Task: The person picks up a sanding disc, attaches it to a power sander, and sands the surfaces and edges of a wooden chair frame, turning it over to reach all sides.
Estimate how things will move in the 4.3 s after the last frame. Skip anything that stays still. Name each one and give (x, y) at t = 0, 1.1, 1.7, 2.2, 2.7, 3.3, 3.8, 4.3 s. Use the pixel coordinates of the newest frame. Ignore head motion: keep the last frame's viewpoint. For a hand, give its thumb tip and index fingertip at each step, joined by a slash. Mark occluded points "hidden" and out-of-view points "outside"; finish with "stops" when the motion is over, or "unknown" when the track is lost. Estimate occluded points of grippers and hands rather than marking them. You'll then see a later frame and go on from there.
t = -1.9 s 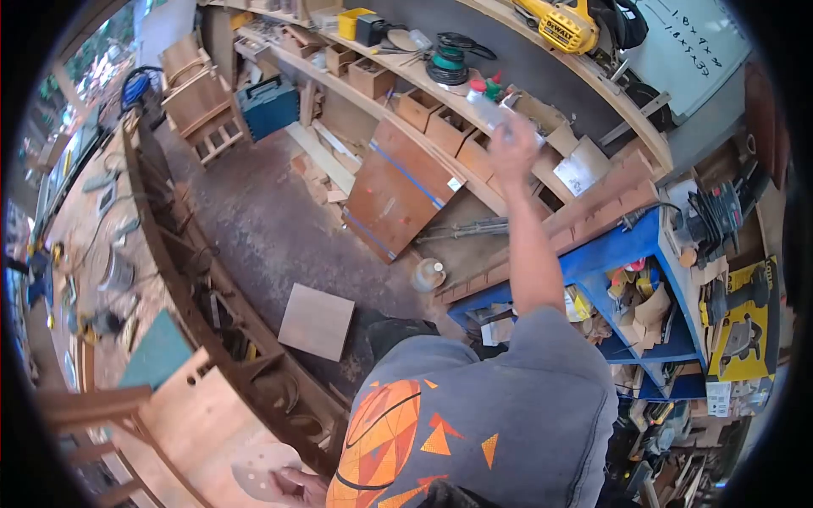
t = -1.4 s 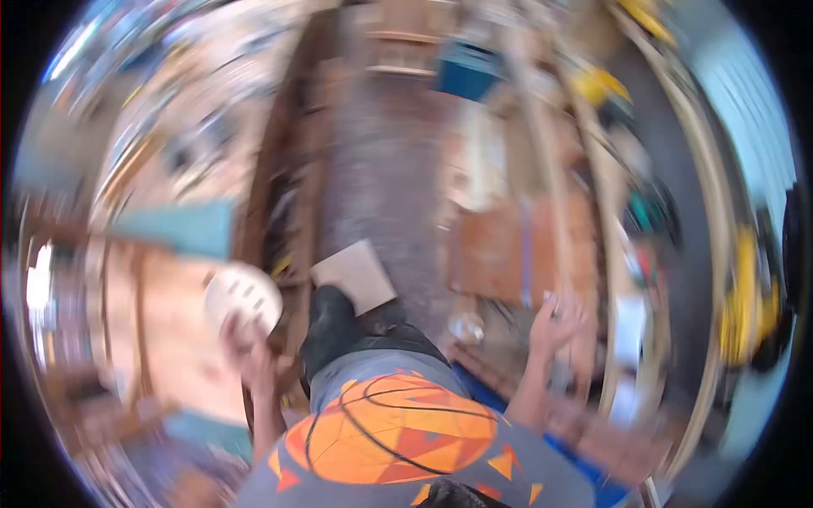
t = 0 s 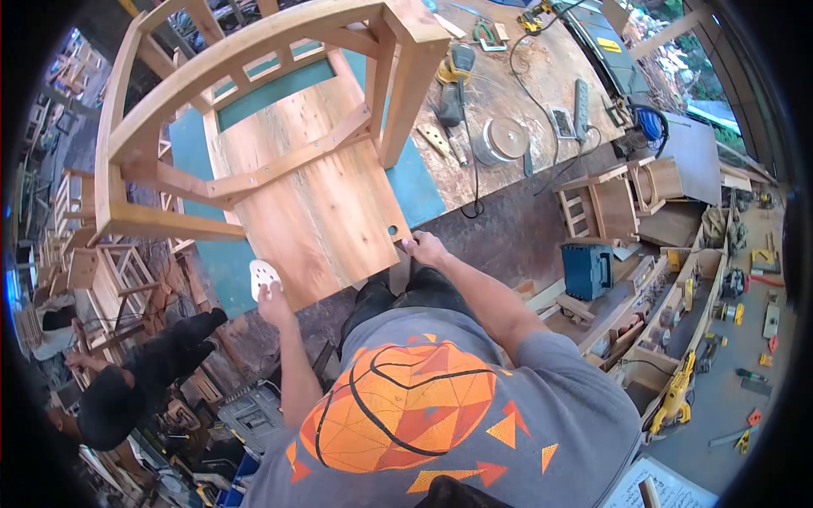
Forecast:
white perforated sanding disc: (264, 279) (300, 293) (340, 265) (323, 320) (340, 323) (393, 237) (446, 199) (470, 171)
yellow and black orbital sander: (455, 69) (455, 69) (455, 69) (452, 75) (449, 76) (558, 27) (574, 174) (578, 199)
left hand: (275, 283)/(265, 285) (318, 295)/(303, 293) (366, 264)/(350, 259) (339, 314)/(322, 317) (356, 318)/(339, 322) (421, 255)/(399, 236) (480, 222)/(463, 197) (505, 181)/(494, 162)
right hand: (404, 239)/(412, 244) (457, 200)/(455, 195) (485, 141)/(487, 133) (449, 58)/(472, 44) (451, 60)/(464, 42) (583, 47)/(596, 29) (596, 183)/(594, 175) (606, 206)/(600, 183)

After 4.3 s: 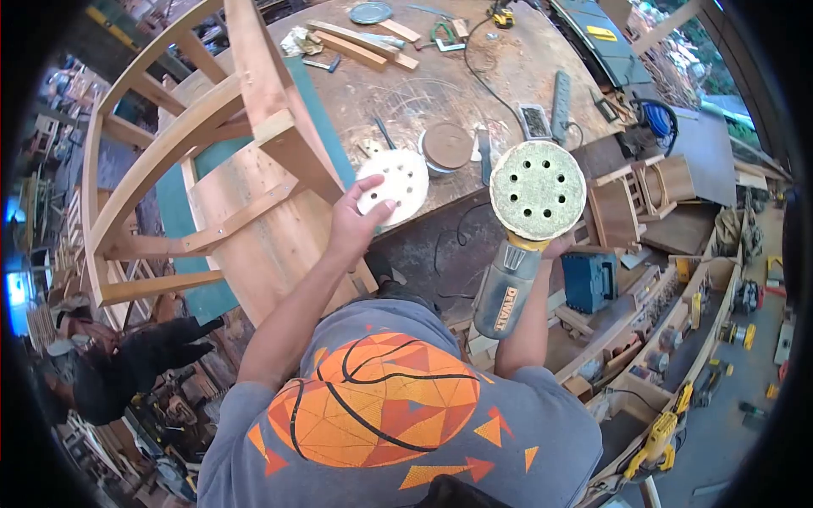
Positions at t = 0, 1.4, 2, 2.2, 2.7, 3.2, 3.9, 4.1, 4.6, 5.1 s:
white perforated sanding disc: (391, 187) (365, 186) (394, 162) stops
yellow and black orbital sander: (535, 210) (487, 207) (529, 235) (528, 234) (420, 132) (218, 64) (210, 42) (218, 42) (206, 50) (212, 34)
left hand: (389, 201)/(384, 180) (372, 214)/(357, 182) (417, 222)/(405, 185) (460, 234)/(462, 194) outside (43, 293)/(44, 273) (90, 238)/(83, 227) stops
right hand: (560, 219)/(551, 191) (519, 216)/(505, 168) (549, 251)/(555, 219) (553, 249)/(548, 222) (491, 171)/(493, 4) (224, 33)/(188, 3) (197, 33)/outside (215, 26)/outside (203, 35)/(186, 0) (206, 25)/outside

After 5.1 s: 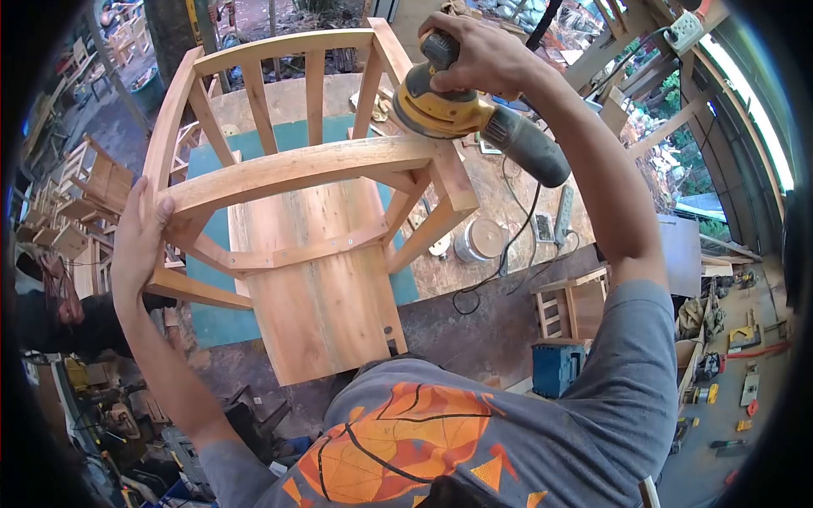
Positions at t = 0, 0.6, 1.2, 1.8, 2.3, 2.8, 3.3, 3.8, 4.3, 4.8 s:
yellow and black orbital sander: (442, 95) (479, 126) (479, 136) (482, 141) (470, 136) (470, 135) (454, 111) (449, 117) (446, 102) (453, 134)
right hand: (439, 84)/(429, 35) (483, 121)/(466, 66) (488, 133)/(471, 79) (492, 134)/(468, 79) (483, 130)/(457, 78) (479, 126)/(452, 73) (458, 98)/(440, 49) (449, 104)/(426, 49) (445, 87)/(428, 39) (457, 125)/(432, 68)

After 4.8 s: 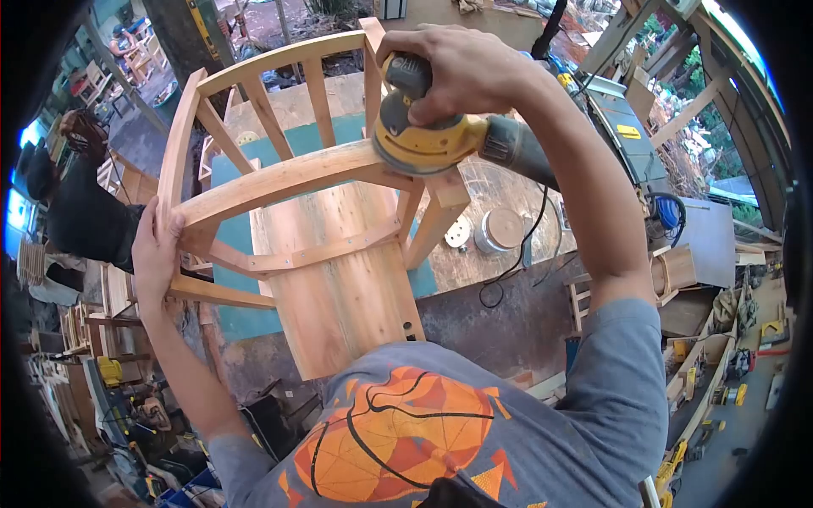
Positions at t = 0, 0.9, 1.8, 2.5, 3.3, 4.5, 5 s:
yellow and black orbital sander: (422, 124) (458, 184) (483, 161) (480, 169) (445, 155) (452, 139) (456, 144)
left hand: (177, 213)/(157, 200) (566, 117)/(536, 103) (548, 65)/(524, 65) (530, 55)/(514, 62) (528, 59)/(502, 55) (503, 34)/(489, 47) (509, 48)/(495, 49)
right hand: (422, 115)/(393, 62) (445, 168)/(439, 134) (458, 147)/(455, 117) (465, 154)/(451, 120) (439, 151)/(438, 99) (437, 115)/(437, 102) (445, 121)/(445, 111)

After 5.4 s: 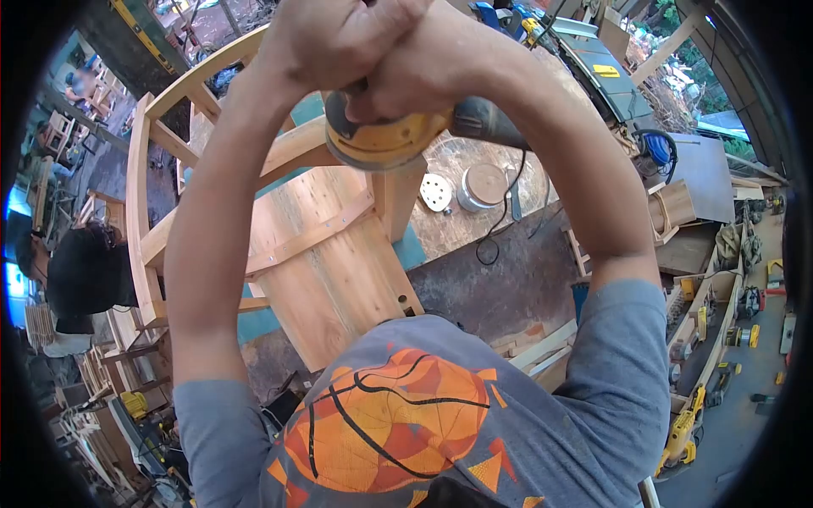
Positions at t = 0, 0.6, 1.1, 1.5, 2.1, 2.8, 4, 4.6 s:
yellow and black orbital sander: (385, 121) (400, 124) (404, 121) (403, 114) (421, 148) (436, 154) (397, 119) (399, 99)
left hand: outside outside outside outside (514, 17)/(479, 32) (523, 7)/(490, 28) outside outside
right hand: (357, 79)/(360, 69) (384, 79)/(389, 68) (380, 75)/(391, 65) (396, 84)/(400, 76) (427, 135)/(431, 111) (445, 140)/(437, 101) (373, 84)/(371, 70) (390, 67)/(387, 64)

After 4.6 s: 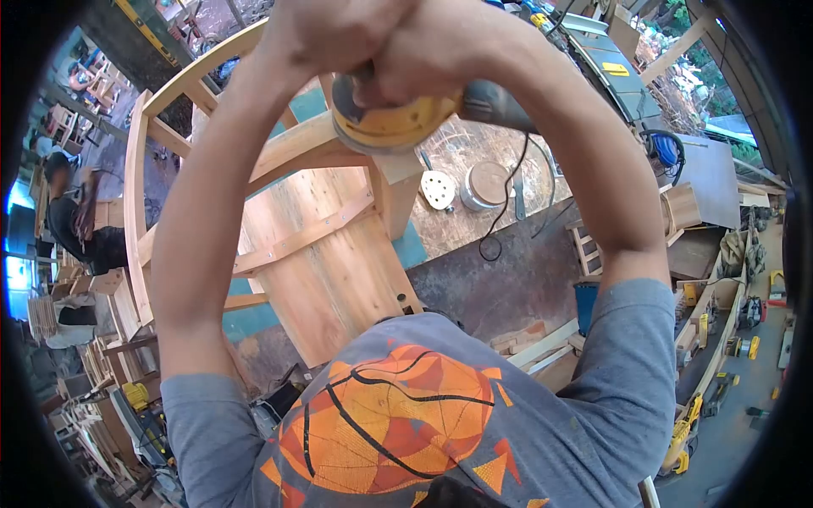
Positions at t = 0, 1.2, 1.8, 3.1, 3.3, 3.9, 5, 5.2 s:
yellow and black orbital sander: (391, 105) (367, 92) (349, 60) outside outside outside (318, 3) (319, 9)
left hand: outside outside outside (345, 142)/(311, 101) (344, 142)/(313, 103) (349, 144)/(320, 103) unknown
right hand: (382, 70)/(379, 66) (351, 67)/(356, 55) (323, 44)/(336, 24) outside outside outside unknown

